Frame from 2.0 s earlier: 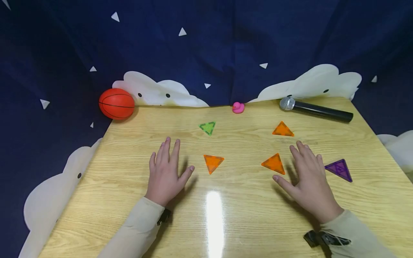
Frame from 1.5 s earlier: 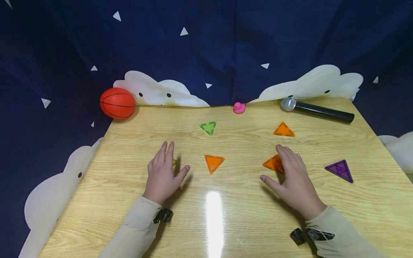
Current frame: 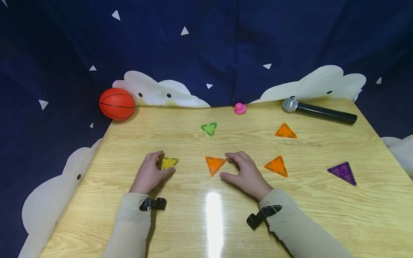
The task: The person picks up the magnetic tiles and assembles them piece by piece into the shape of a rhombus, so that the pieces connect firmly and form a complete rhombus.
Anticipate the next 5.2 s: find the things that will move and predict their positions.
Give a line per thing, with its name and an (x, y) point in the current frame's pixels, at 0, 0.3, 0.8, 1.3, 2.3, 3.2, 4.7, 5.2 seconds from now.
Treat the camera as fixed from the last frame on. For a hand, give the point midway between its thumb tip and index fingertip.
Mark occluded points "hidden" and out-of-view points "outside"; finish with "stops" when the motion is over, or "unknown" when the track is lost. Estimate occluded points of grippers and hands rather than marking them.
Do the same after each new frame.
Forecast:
yellow triangular magnetic tile: (169, 163) (169, 163) (169, 164) (177, 166) (183, 168) (190, 171) (215, 183) (217, 184)
orange triangular magnetic tile: (214, 164) (214, 164) (213, 164) (217, 167) (228, 178) (236, 189) stops
left hand: (170, 160) (170, 161) (168, 163) (177, 166) (182, 169) (190, 171) (213, 183) (216, 184)
right hand: (224, 164) (220, 165) (216, 165) (219, 168) (230, 180) (237, 191) stops

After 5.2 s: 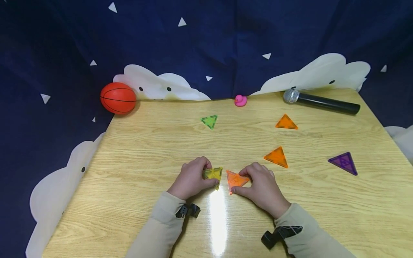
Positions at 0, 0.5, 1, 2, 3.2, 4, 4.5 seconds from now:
orange triangular magnetic tile: (235, 181) (235, 180) (235, 180) (235, 180) (228, 183) (223, 181) (217, 182)
left hand: (216, 176) (218, 176) (221, 173) (227, 180) (222, 176) (214, 175) (206, 176)
right hand: (237, 183) (237, 183) (238, 183) (237, 182) (234, 154) (218, 132) (215, 124)

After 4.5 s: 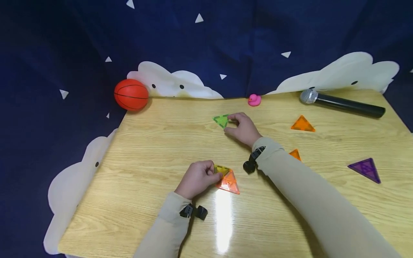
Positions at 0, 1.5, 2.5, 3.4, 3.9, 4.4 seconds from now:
yellow triangular magnetic tile: (221, 171) (218, 166) (216, 165) (214, 163) stops
orange triangular magnetic tile: (229, 183) (224, 180) (224, 176) (224, 173) stops
green triangular magnetic tile: (221, 120) (228, 125) (232, 139) (234, 150) (235, 156) (235, 158)
left hand: (218, 177) (216, 171) (214, 169) stops
right hand: (228, 124) (232, 125) (236, 136) (238, 148) (239, 153) (239, 156)

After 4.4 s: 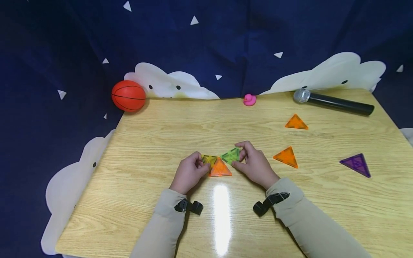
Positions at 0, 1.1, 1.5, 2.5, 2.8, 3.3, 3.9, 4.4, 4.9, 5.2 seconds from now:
yellow triangular magnetic tile: (209, 161) (209, 159) (210, 159) (212, 159) (214, 159) (215, 159) (216, 160) (216, 161) (218, 163) (218, 164)
left hand: (208, 166) (210, 166) (210, 166) (214, 164) (215, 163) (217, 163) (218, 164) (218, 166) stops
right hand: (235, 154) (235, 154) (235, 154) (235, 155) (234, 158) (232, 160) (230, 162) (230, 163) (229, 166) (229, 167)

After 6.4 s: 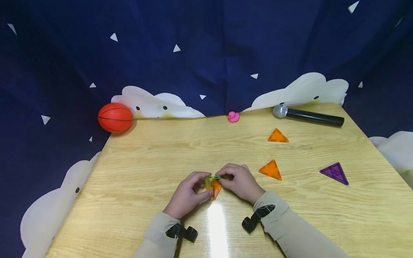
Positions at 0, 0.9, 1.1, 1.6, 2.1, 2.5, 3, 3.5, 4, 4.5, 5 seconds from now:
yellow triangular magnetic tile: (208, 185) (204, 181) (201, 177) (192, 169) (184, 162) (181, 160) stops
orange triangular magnetic tile: (216, 187) (213, 181) (209, 178) (201, 170) (192, 163) stops
green triangular magnetic tile: (214, 178) (212, 173) (208, 171) (198, 163) (189, 155) (186, 154) stops
left hand: (213, 183) (209, 179) (205, 176) (197, 168) (188, 161) (185, 159) (190, 155) (207, 158) (223, 160) (240, 162) (255, 164)
right hand: (218, 178) (227, 176) (234, 175) (249, 175) (264, 172) (275, 169) (284, 165) (295, 162) (304, 161) (321, 159) (337, 163)

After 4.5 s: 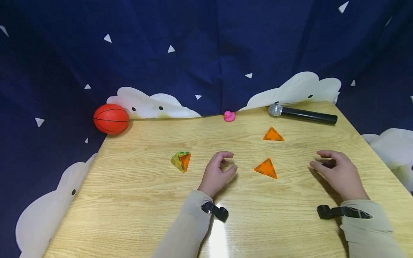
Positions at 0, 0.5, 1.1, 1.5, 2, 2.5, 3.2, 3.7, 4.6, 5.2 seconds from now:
orange triangular magnetic tile: (267, 168) (267, 168) (267, 168) (266, 167) (266, 168) (266, 170) (266, 172) (267, 173) (267, 177) (268, 177)
purple triangular magnetic tile: (329, 169) (329, 169) (325, 166) (323, 166) (324, 165) (310, 164) (297, 168) (293, 171) (289, 172) (288, 173)
left hand: (236, 161) (251, 163) (262, 164) (267, 166) (267, 168) (266, 169) (265, 172) (264, 174) (264, 178) (264, 179)
right hand: (315, 157) (331, 161) (327, 163) (325, 164) (325, 162) (314, 161) (299, 166) (293, 169) (287, 170) (284, 171)

